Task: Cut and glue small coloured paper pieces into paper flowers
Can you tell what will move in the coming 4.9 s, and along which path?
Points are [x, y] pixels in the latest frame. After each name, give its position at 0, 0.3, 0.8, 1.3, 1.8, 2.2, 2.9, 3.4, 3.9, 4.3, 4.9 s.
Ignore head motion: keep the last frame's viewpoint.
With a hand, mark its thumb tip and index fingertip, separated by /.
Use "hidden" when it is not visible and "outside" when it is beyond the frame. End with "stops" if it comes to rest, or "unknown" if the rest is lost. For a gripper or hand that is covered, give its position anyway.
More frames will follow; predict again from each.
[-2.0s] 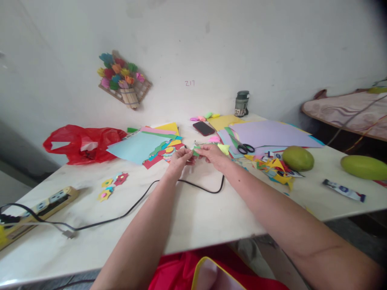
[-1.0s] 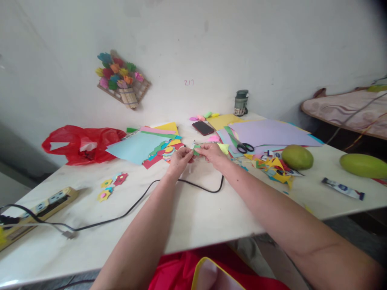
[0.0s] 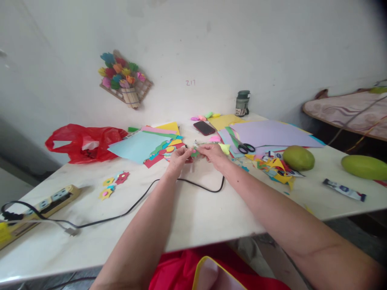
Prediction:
right hand: [195, 148]/[197, 151] [194, 151]/[196, 153] [195, 149]/[196, 154] [194, 152]/[195, 154] [195, 154]/[196, 156] [194, 155]/[196, 156] [194, 156]/[196, 157] [191, 153]/[196, 156] [191, 153]/[199, 157] [192, 149]/[196, 155] [193, 148]/[197, 154]

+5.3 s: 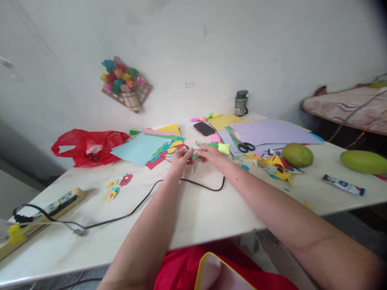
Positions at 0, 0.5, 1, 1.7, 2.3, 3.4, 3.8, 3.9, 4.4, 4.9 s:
left hand: [195, 149]/[190, 155] [194, 148]/[189, 155] [192, 147]/[186, 153] [193, 147]/[190, 153] [194, 147]/[191, 147] stops

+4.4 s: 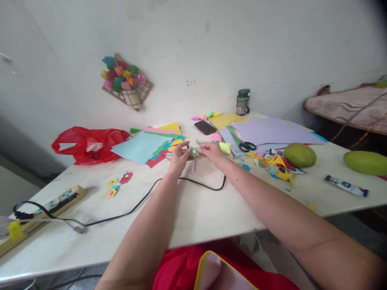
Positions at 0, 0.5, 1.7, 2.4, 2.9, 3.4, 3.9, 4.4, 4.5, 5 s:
green paper flower with pink centre: [194, 151] [192, 154] [193, 152] [194, 155] [193, 156] [193, 154] [195, 153] [194, 149] [193, 150] [182, 153]
left hand: [195, 147]/[190, 143] [195, 149]/[191, 144] [192, 147]/[189, 143] [196, 150]/[192, 156] [194, 149]/[191, 155] [196, 151]/[190, 156] [196, 151]/[190, 156] [191, 149]/[189, 154] [191, 151]/[188, 154] [179, 152]/[177, 154]
right hand: [196, 147]/[199, 152] [195, 155]/[192, 153] [195, 151]/[199, 154] [196, 152]/[197, 155] [195, 152]/[198, 155] [196, 152]/[197, 155] [195, 150]/[196, 153] [197, 149]/[199, 151] [196, 150]/[198, 152] [190, 151]/[191, 155]

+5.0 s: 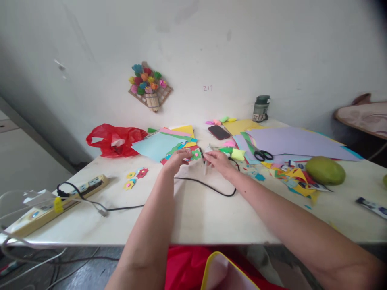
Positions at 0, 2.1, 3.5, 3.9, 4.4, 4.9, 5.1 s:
green paper flower with pink centre: [195, 155] [144, 177] stops
white hot glue gun: [207, 161] [207, 161] [211, 152] [216, 141] [214, 136] [209, 138] [210, 137]
left hand: [193, 154]/[191, 155] [190, 145]/[189, 144] [190, 157]/[191, 154] [202, 158]/[201, 154] [206, 153]/[203, 147] [211, 150]/[206, 151] [211, 154]/[206, 153]
right hand: [204, 154]/[204, 158] [206, 139]/[205, 145] [219, 155]/[219, 152] [222, 144]/[221, 142] [218, 140]/[219, 141] [212, 141]/[214, 143] [213, 140]/[216, 142]

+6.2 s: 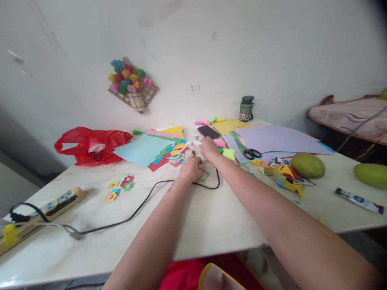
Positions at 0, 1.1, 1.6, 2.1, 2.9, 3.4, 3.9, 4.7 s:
orange paper flower cutout: [212, 159] [212, 159] [212, 159] [212, 159] [212, 159] [212, 159] [212, 159] [215, 148]
left hand: [197, 170]/[202, 164] [197, 168]/[200, 164] [197, 164]/[200, 160] [201, 166]/[205, 161] [208, 166]/[210, 166] [203, 163]/[202, 154] [200, 158]/[201, 155] [202, 156]/[203, 159]
right hand: [201, 144]/[201, 142] [205, 163]/[204, 160] [225, 153]/[222, 154] [226, 158]/[220, 160] [222, 157]/[217, 158] [218, 157]/[217, 161] [224, 156]/[220, 154] [217, 148]/[216, 149]

